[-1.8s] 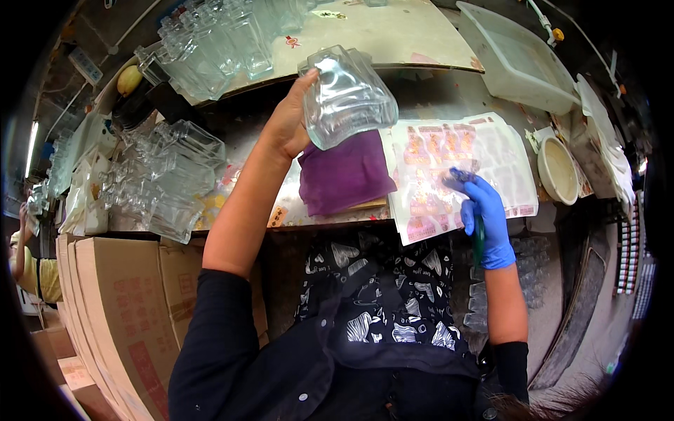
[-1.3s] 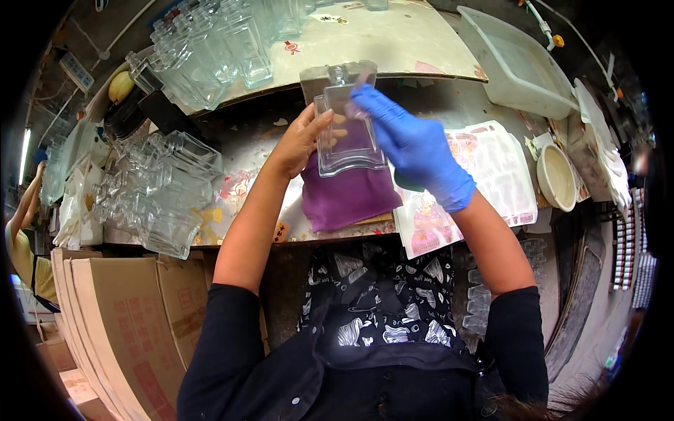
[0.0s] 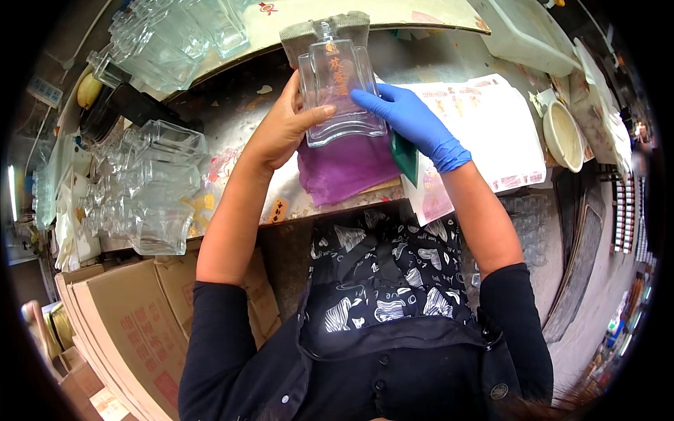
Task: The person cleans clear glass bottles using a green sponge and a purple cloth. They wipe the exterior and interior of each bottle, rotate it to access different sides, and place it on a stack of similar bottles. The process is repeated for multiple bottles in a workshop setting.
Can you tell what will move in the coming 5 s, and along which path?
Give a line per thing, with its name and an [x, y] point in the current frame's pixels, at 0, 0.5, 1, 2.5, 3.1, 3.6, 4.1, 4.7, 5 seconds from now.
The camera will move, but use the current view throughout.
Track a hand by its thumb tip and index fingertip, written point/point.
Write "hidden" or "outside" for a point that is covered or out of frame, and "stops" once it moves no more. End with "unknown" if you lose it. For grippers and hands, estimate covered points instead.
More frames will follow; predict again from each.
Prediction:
flat green squeegee: [404, 156] [401, 168] [399, 168] [404, 165] [404, 167] [405, 166] [402, 168] stops
left hand: [335, 109]/[316, 68] [334, 66]/[309, 56] [326, 88]/[303, 66] [328, 111]/[309, 73] stops
right hand: [355, 95]/[359, 100] [357, 103]/[365, 103] [359, 101]/[364, 107] [364, 100]/[361, 105] [364, 103]/[361, 107] [375, 97]/[366, 106] [363, 104]/[363, 108] [367, 104]/[373, 108] [366, 102]/[369, 109]

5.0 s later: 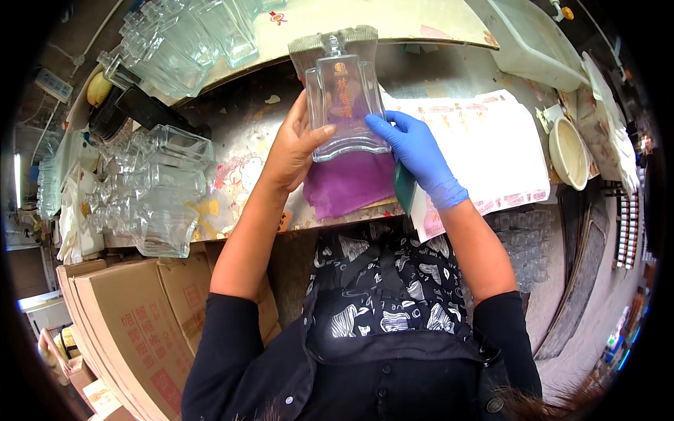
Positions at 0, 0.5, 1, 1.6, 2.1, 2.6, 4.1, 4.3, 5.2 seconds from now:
clear glass bottle: [344, 103] [346, 102] [347, 103] [345, 101] [344, 106] [532, 258] hidden hidden hidden
flat green squeegee: [404, 187] [424, 102] [364, 105] [345, 112] [392, 183] [567, 294] [492, 270] [516, 265] [492, 211]
left hand: [337, 129]/[319, 89] [335, 130]/[321, 89] [336, 131]/[323, 89] [287, 100]/[314, 92] [318, 78]/[334, 82] [518, 247]/[537, 187] outside outside [284, 50]/[294, 47]
right hand: [372, 117]/[375, 123] [439, 100]/[427, 87] [371, 108]/[365, 83] [357, 112]/[353, 97] [406, 184]/[394, 171] [564, 253]/[562, 228] [513, 257]/[507, 251] [532, 239]/[530, 229] [509, 184]/[502, 179]

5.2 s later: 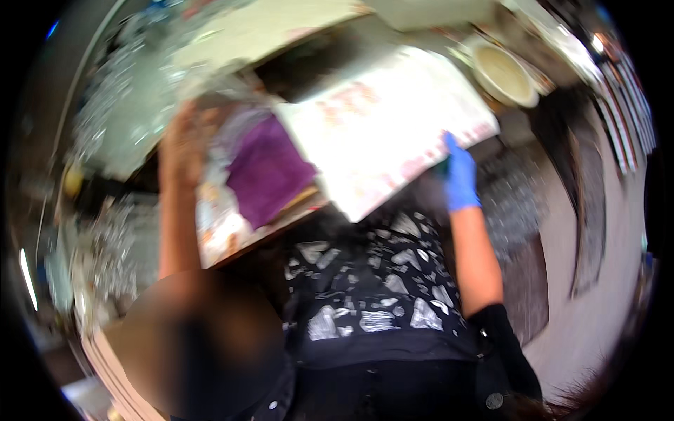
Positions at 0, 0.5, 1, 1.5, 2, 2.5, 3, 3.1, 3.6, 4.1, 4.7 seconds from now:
clear glass bottle: [226, 114] [231, 127] [208, 126] [274, 115] [265, 125] [248, 132] [242, 128] [244, 129] stops
flat green squeegee: [443, 168] [469, 175] [407, 177] [382, 169] [394, 161] [385, 154] [299, 105] [283, 90] [308, 115] [320, 160] [321, 158]
orange lettering decal: hidden hidden [341, 151] [331, 139] [339, 134] [322, 134] [256, 162] [243, 135] [240, 112] [245, 116] [239, 115]
left hand: [183, 110]/[194, 102] [180, 118]/[219, 103] [180, 111]/[164, 108] [263, 127]/[225, 82] [272, 142]/[228, 91] [242, 136]/[225, 123] [202, 129]/[221, 122] [207, 133]/[223, 124] [243, 135]/[234, 118] [233, 112]/[225, 112] [235, 141]/[230, 127]
right hand: [448, 135]/[442, 134] [457, 130]/[462, 133] [358, 150]/[365, 145] [335, 139]/[338, 139] [346, 136]/[351, 129] [331, 136]/[337, 126] [252, 146]/[255, 136] [241, 129]/[242, 120] [246, 85]/[269, 91] [260, 130]/[279, 128] [260, 128]/[282, 129]

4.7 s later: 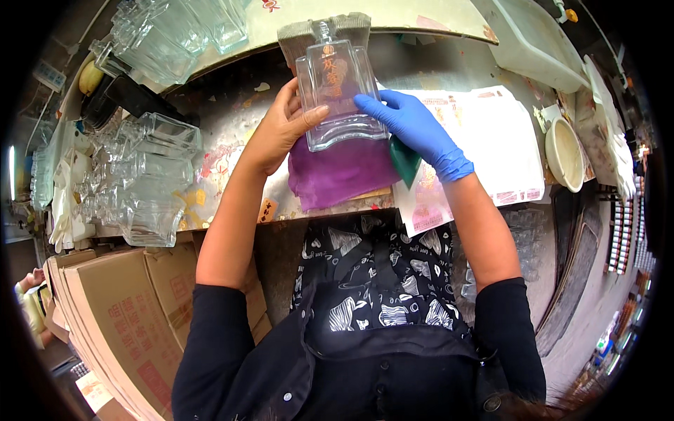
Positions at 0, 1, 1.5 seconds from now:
left hand: [322, 101]/[311, 79] [310, 85]/[307, 74] [331, 67]/[312, 55]
right hand: [360, 100]/[368, 108] [380, 96]/[375, 105] [362, 108]/[366, 101]

